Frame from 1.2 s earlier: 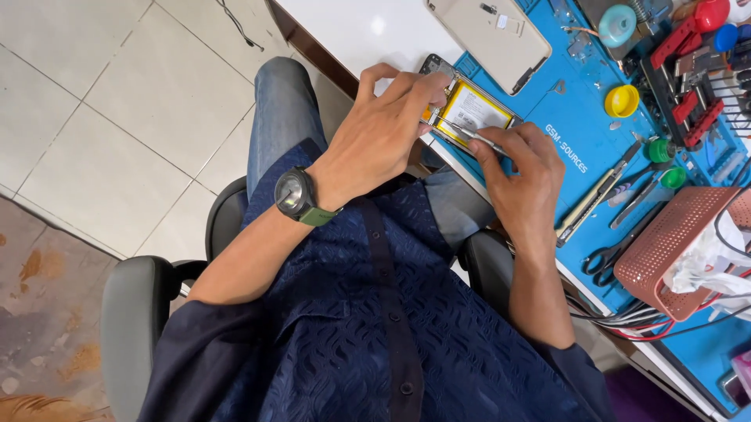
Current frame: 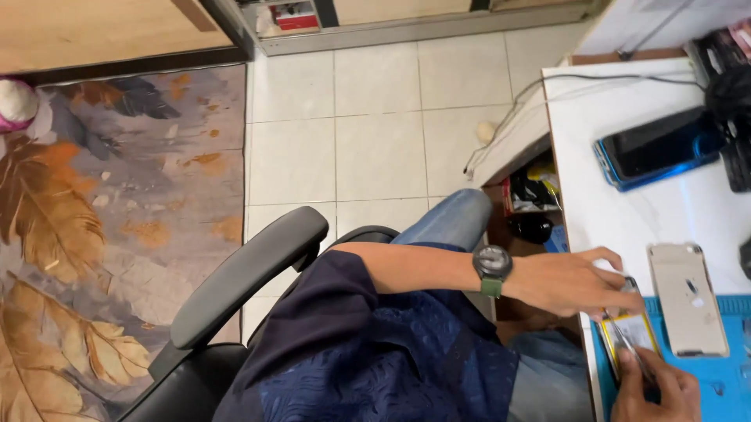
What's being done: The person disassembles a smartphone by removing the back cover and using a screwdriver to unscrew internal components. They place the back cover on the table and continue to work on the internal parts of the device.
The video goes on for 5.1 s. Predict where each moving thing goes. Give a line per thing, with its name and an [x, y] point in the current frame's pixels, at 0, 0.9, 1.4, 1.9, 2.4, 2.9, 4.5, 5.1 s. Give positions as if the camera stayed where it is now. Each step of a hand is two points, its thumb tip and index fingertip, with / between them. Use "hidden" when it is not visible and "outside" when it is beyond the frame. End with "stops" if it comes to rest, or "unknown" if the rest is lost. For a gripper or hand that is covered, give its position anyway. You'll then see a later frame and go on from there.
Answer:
opened smartphone with yellow-edged battery: [627, 332] [643, 339] [649, 339] [649, 341] [643, 342] [645, 341] hidden [639, 343]
small silver screwdriver with red cap: [634, 354] hidden hidden [664, 366] [645, 357] [644, 355] [653, 355] [646, 352]
left hand: [604, 312]/[635, 317] [623, 309]/[662, 320] [624, 305]/[665, 321] [609, 311]/[661, 312] [613, 321]/[636, 312] [611, 318]/[638, 310] unknown

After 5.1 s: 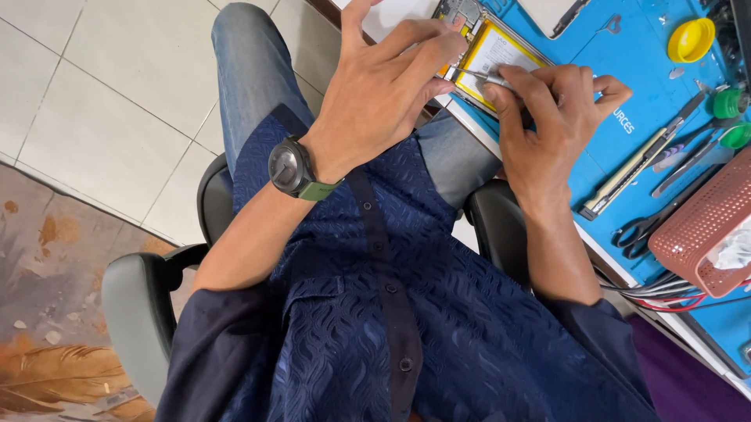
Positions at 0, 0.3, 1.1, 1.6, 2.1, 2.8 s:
small silver screwdriver with red cap: [495, 80] [496, 85] [542, 66] [559, 67] [602, 98] [669, 70]
left hand: [448, 67]/[457, 45] [449, 71]/[458, 43] [418, 66]/[468, 31] unknown
right hand: [489, 77]/[499, 69] [493, 78]/[504, 71] [537, 69]/[542, 62] [552, 72]/[551, 62] [592, 97]/[604, 94] [505, 89]/[533, 66]

